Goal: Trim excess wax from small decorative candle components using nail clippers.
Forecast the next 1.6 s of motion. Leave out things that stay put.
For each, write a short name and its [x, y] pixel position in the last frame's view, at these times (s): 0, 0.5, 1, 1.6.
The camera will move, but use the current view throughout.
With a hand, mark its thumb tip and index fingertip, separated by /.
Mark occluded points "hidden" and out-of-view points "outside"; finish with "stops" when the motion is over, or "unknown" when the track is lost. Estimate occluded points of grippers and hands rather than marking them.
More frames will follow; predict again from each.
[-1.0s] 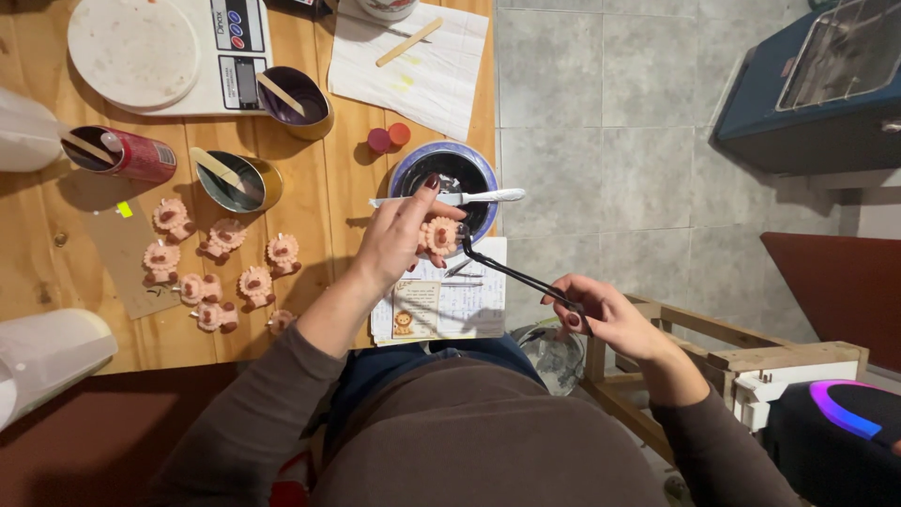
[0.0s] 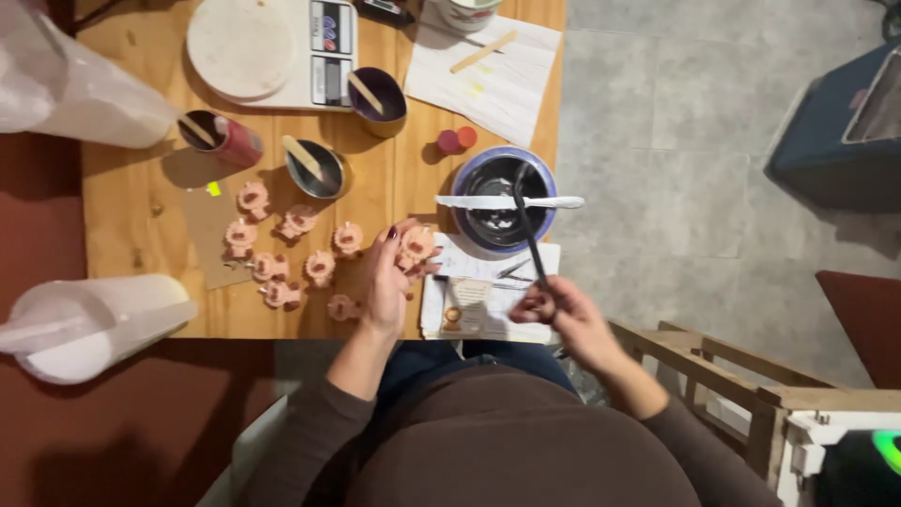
black long-handled wick trimmer: [531, 242] [420, 209] [421, 206] [427, 213]
small pink lion candle: [415, 246] [386, 244] stops
left hand: [390, 234]/[415, 220] [368, 252]/[381, 224] [371, 245]/[382, 224] [365, 274]/[368, 248]
right hand: [541, 305]/[530, 295] [419, 260]/[420, 255] [420, 251]/[420, 249] [437, 263]/[435, 257]

